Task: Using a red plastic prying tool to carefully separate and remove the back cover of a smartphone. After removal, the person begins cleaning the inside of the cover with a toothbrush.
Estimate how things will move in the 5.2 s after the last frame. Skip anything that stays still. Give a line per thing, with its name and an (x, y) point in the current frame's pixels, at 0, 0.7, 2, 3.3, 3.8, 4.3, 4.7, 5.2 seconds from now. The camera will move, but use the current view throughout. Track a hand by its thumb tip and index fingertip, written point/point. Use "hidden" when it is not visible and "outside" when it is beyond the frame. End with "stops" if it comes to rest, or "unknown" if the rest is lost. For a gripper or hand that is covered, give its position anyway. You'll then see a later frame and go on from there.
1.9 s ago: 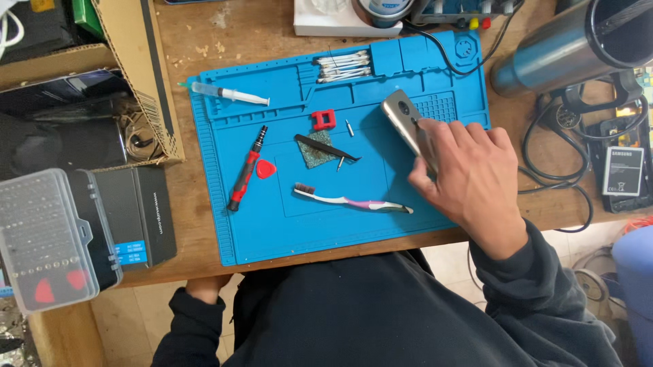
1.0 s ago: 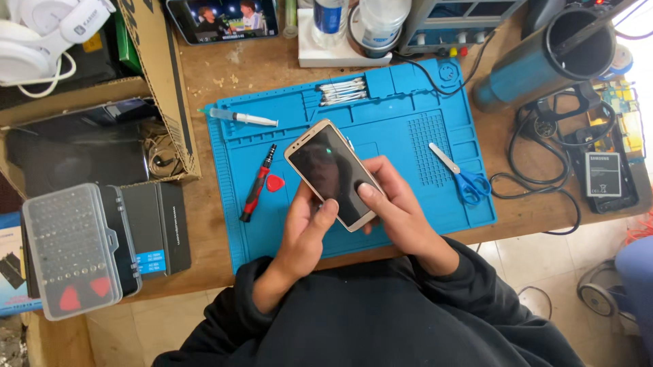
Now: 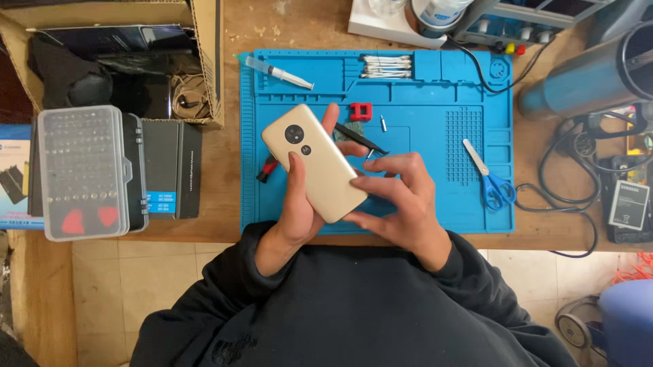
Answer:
gold smartphone: (314, 163) (326, 171) (346, 184) (314, 167) (297, 158) (303, 155) (300, 152) (295, 152)
left hand: (290, 157)/(329, 113) (349, 189)/(351, 165) (298, 159)/(317, 137) (300, 171)/(335, 128) (302, 158)/(299, 140) (314, 156)/(305, 151) (318, 158)/(298, 150) (324, 160)/(296, 144)
right hand: (344, 215)/(354, 185) (375, 186)/(397, 173) (339, 220)/(352, 175) (328, 200)/(333, 173) (326, 212)/(320, 187) (339, 203)/(329, 187) (339, 201)/(328, 178) (341, 201)/(333, 187)

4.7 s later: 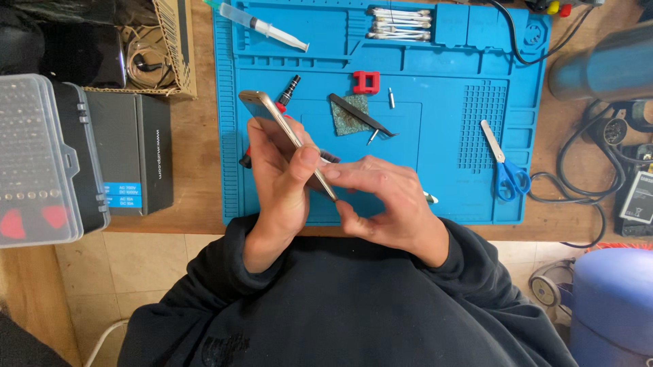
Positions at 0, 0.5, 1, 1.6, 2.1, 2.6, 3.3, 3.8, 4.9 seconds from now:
gold smartphone: (291, 144) (284, 144) (293, 148) (335, 163) (346, 168) (318, 160) (267, 157) (187, 163) (224, 150)
left hand: (313, 153)/(289, 137) (321, 157)/(286, 133) (327, 168)/(297, 134) (357, 197)/(331, 149) (374, 213)/(340, 149) (335, 175)/(324, 131) (229, 145)/(273, 141) (120, 174)/(208, 149) (198, 149)/(222, 132)
right hand: (337, 202)/(325, 179) (340, 201)/(331, 188) (339, 204)/(338, 169) (353, 204)/(377, 125) (363, 208)/(373, 146) (384, 190)/(389, 153) (392, 138)/(396, 137) (436, 173)/(445, 182) (297, 143)/(293, 123)

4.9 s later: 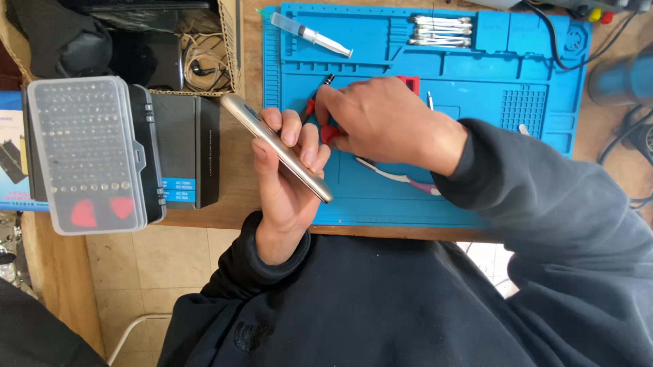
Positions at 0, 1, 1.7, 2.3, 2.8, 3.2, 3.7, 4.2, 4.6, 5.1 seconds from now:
gold smartphone: (276, 149) (317, 165) (326, 196) (326, 193) (332, 177) (320, 159) (325, 163) (334, 178) (329, 176) (320, 177)
red plastic prying pick: (329, 134) (401, 193) (469, 190) (460, 191) (431, 204) (447, 181) (448, 195) (447, 189) (460, 194) (451, 190)
left hand: (256, 147)/(274, 133) (345, 188)/(327, 164) (376, 217)/(348, 193) (375, 214)/(350, 190) (369, 214)/(357, 188) (348, 184)/(340, 162) (360, 191)/(348, 167) (374, 199)/(361, 175) (370, 199)/(356, 174) (363, 201)/(350, 174)
right hand: (335, 145)/(333, 126) (378, 196)/(394, 203) (430, 203)/(429, 193) (418, 237)/(439, 214) (396, 228)/(401, 202) (435, 180)/(427, 174) (426, 197)/(425, 193) (422, 200)/(426, 185) (431, 202)/(431, 194) (428, 199)/(432, 194)

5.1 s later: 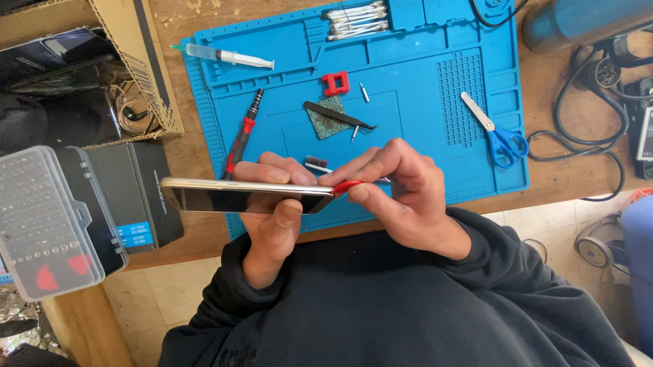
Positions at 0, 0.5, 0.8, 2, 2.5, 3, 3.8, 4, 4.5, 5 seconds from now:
gold smartphone: (247, 196) (243, 200) (244, 209) (277, 174) (267, 168) (272, 167) (290, 170) (293, 169) (307, 173) (317, 177)
red plastic prying pick: (346, 188) (336, 189) (337, 191) (343, 212) (339, 201) (337, 194) (342, 198) (344, 197) (354, 181) (362, 178)
left hand: (294, 210)/(280, 185) (294, 207)/(278, 188) (298, 213)/(277, 187) (310, 192)/(260, 142) (300, 187)/(241, 138) (306, 183)/(237, 138) (318, 190)/(234, 128) (318, 186)/(234, 128) (332, 191)/(267, 134) (344, 198)/(283, 139)
right hand: (352, 195)/(358, 187) (339, 198)/(345, 189) (335, 200)/(342, 195) (337, 220)/(362, 213) (336, 212)/(346, 210) (333, 201)/(349, 205) (334, 205)/(355, 209) (336, 203)/(358, 210) (348, 191)/(363, 198) (355, 186)/(365, 193)

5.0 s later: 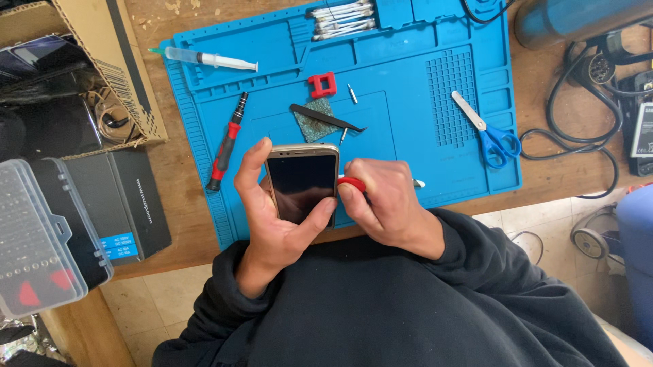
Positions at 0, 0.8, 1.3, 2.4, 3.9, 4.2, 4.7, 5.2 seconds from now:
gold smartphone: (304, 185) (261, 163) (247, 177) (337, 221) (321, 211) (309, 202) (310, 198) (311, 217)
red plastic prying pick: (351, 183) (342, 196) (333, 206) (380, 215) (358, 174) (355, 165) (347, 141) (358, 149)
left hand: (333, 205)/(268, 147) (267, 181)/(239, 120) (255, 191)/(242, 145) (335, 261)/(355, 209) (281, 264)/(347, 177) (267, 249)/(343, 172) (272, 248)/(343, 169) (288, 285)/(344, 180)
right hand: (344, 193)/(356, 198) (327, 197)/(321, 209) (305, 225)/(290, 193) (329, 243)/(324, 219) (360, 162)/(359, 154) (362, 161)/(352, 152) (350, 162)/(349, 148) (350, 168)/(368, 160)

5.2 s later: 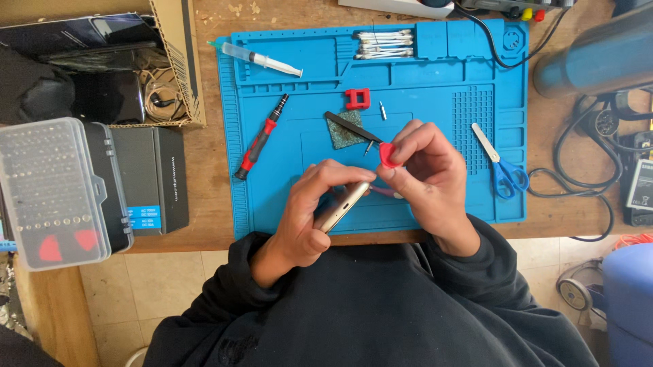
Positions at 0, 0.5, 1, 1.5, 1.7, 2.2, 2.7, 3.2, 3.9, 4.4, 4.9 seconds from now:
gold smartphone: (342, 207) (337, 216) (330, 221) (339, 212) (340, 209) (320, 204) (332, 217) (348, 219) (357, 225) (361, 230) (363, 229)
red plastic prying pick: (388, 155) (359, 229) (338, 226) (357, 210) (357, 209) (375, 212) (367, 203) (375, 235) (382, 238) stops
left hand: (318, 263)/(373, 180) (333, 253)/(371, 197) (349, 233)/(359, 201) (340, 217)/(344, 207) (334, 216)/(339, 206) (335, 214)/(323, 196) (350, 235)/(346, 203) (331, 263)/(377, 200) (352, 279)/(393, 201) (360, 284)/(398, 204) (365, 283)/(399, 202)
right hand: (378, 171)/(396, 166) (366, 243)/(366, 229) (356, 244)/(347, 226) (364, 226)/(366, 215) (364, 225)/(370, 215) (375, 224)/(377, 218) (366, 213)/(373, 211) (386, 248)/(379, 238) (399, 250)/(387, 246) (401, 259)/(388, 250) (394, 259)/(388, 248)

